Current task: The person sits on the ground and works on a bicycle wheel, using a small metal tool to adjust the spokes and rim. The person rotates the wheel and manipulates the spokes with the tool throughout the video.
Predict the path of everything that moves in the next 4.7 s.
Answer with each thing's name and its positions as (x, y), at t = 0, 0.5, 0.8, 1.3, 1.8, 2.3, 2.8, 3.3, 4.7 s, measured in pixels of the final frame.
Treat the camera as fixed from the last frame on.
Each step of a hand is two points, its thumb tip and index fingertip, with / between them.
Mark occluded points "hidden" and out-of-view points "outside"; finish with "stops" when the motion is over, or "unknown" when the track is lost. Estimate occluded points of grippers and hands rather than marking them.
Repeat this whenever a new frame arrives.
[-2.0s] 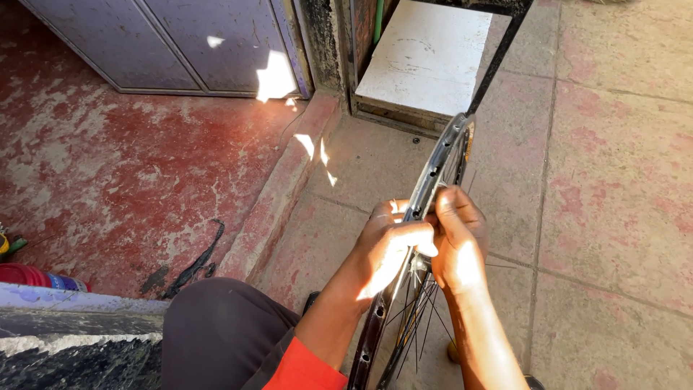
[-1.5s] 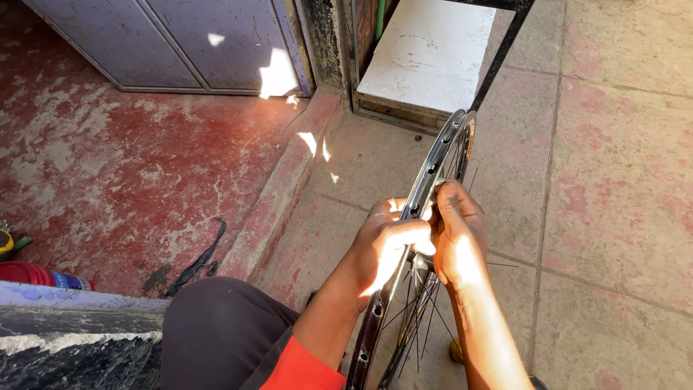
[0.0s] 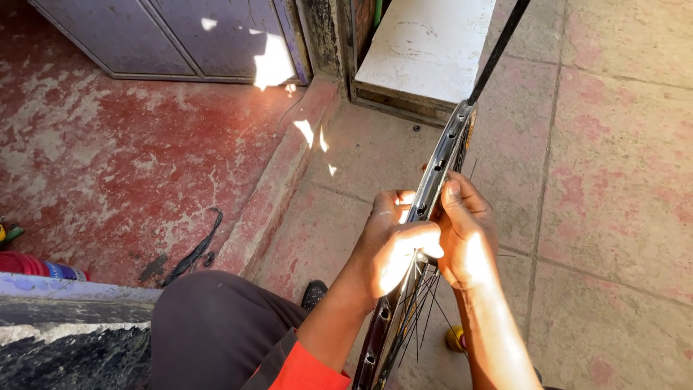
black spoked bicycle wheel: (418, 249) (440, 244) (444, 256) (448, 277) (456, 278) (467, 271) (465, 267) (456, 267) (458, 267)
round metal spoke wrench: hidden hidden hidden (497, 270) (511, 268) (527, 257) (524, 251) hidden (470, 274)
left hand: (442, 248)/(419, 203) (444, 315)/(434, 262) (441, 368)/(438, 313) (438, 316)/(452, 284) (465, 305)/(463, 302) (480, 291)/(479, 292) (478, 295)/(479, 287) (468, 317)/(473, 287) (452, 272)/(452, 295)
right hand: (455, 184)/(437, 175) (455, 252)/(437, 243) (466, 288)/(454, 280) (487, 282)/(477, 290) (493, 286)/(485, 282) (506, 272)/(505, 275) (504, 268)/(502, 263) (483, 299)/(474, 280) (478, 298)/(483, 260)

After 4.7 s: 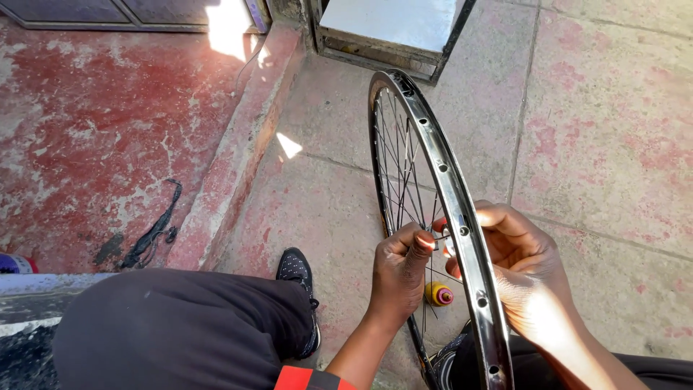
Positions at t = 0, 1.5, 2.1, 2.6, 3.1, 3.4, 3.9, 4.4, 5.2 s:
round metal spoke wrench: (448, 241) (477, 297) (482, 288) (487, 295) (480, 312) (485, 306) (482, 310) (488, 302) (488, 325)
left hand: (430, 239)/(429, 261) (411, 229)/(408, 188) (428, 276)/(446, 224) (437, 204)/(442, 195) (450, 218)/(441, 213) (436, 211)/(443, 194) (443, 190)/(442, 173) (406, 186)/(418, 184) (429, 182)/(446, 163)
right hand: (457, 266)/(463, 225) (434, 325)/(424, 284) (436, 312)/(424, 272) (444, 319)/(430, 287) (436, 337)/(441, 325) (444, 333)/(438, 313) (436, 336)/(430, 314) (443, 319)/(438, 301) (442, 362)/(438, 340)

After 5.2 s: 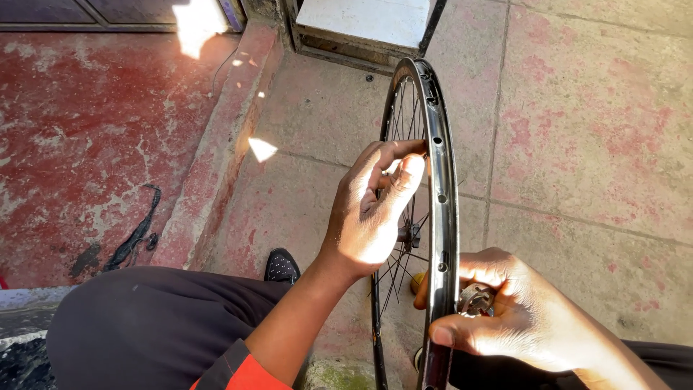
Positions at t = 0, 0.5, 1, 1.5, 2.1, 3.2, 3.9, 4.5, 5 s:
black spoked bicycle wheel: (419, 227) (416, 226) (406, 240) (415, 258) (420, 210) (410, 194) (413, 203) (418, 200) (424, 191)
round metal spoke wrench: (475, 301) (454, 320) (480, 288) (517, 204) (471, 202) (428, 221) (395, 220) hidden hidden
left hand: (417, 167)/(431, 151) (422, 190)/(437, 168) (430, 257)/(405, 208) (442, 291)/(427, 232) (416, 192)/(398, 176) (396, 201)/(407, 205) (403, 236)/(412, 204) (428, 264)/(424, 200) (437, 259)/(430, 193)
right hand: (435, 339)/(430, 319) (420, 351)/(425, 345) (449, 322)/(434, 307) (501, 199)/(479, 202) (452, 216)/(455, 178) (405, 247)/(428, 205) (413, 248)/(410, 206) (433, 241)/(418, 220) (453, 234)/(431, 223)

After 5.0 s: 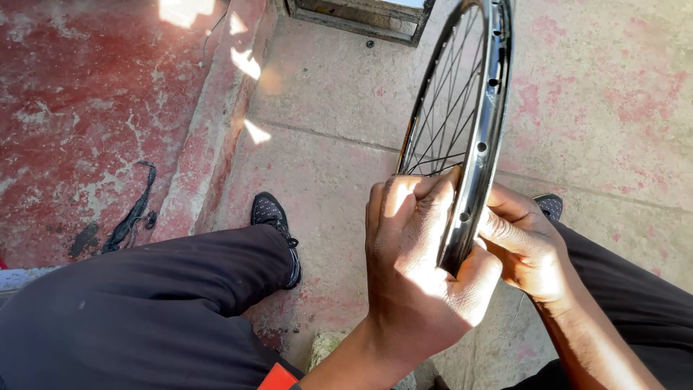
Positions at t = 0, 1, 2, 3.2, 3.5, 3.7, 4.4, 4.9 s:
left hand: (475, 248)/(472, 173) (476, 233)/(463, 178) (481, 248)/(469, 185) (487, 244)/(483, 218) (482, 251)/(487, 197) (480, 243)/(470, 199) (469, 239)/(469, 199) (468, 231)/(465, 183)
right hand: (478, 215)/(453, 202) (474, 224)/(450, 183) (460, 209)/(457, 193) (473, 213)/(464, 195) (496, 207)/(455, 213) (482, 224)/(451, 196) (457, 205)/(451, 198) (460, 238)/(446, 190)

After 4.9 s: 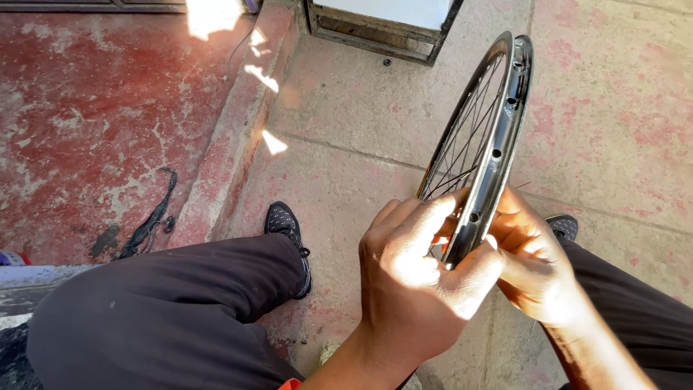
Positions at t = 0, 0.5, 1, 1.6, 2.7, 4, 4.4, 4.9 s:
black spoked bicycle wheel: (469, 179) (466, 181) (465, 179) (465, 179) (462, 173) (451, 178) stops
right hand: (472, 252)/(459, 205) (466, 248)/(446, 223) (480, 218)/(472, 206) (481, 214)/(470, 192) (461, 240)/(469, 187) (476, 226)/(475, 222) (483, 233)/(472, 206) (479, 237)/(476, 223)

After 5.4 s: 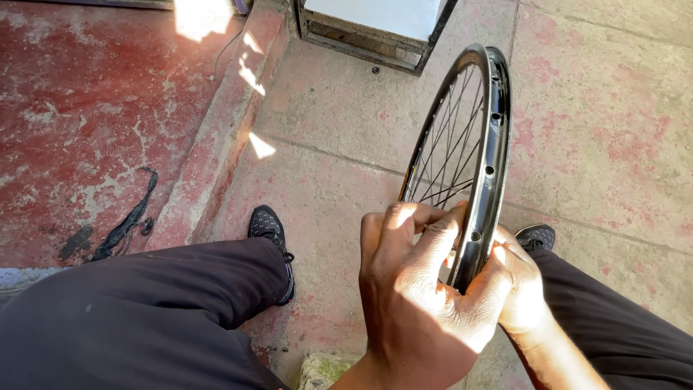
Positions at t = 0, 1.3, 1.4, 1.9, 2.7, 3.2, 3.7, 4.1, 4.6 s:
round metal spoke wrench: hidden hidden hidden hidden hidden hidden hidden (467, 240) (456, 230)
left hand: (490, 261)/(478, 213) (494, 259)/(481, 218) (490, 258)/(476, 208) (506, 259)/(487, 206) (510, 259)/(503, 215) (506, 266)/(500, 212) (501, 267)/(501, 228) (501, 266)/(489, 229) (490, 259)/(479, 229)
right hand: (491, 241)/(450, 222) (484, 241)/(466, 214) (479, 243)/(460, 215) (488, 248)/(459, 221) (480, 234)/(483, 216) (483, 247)/(477, 219) (482, 242)/(474, 221) (476, 241)/(468, 239) (490, 269)/(455, 231)

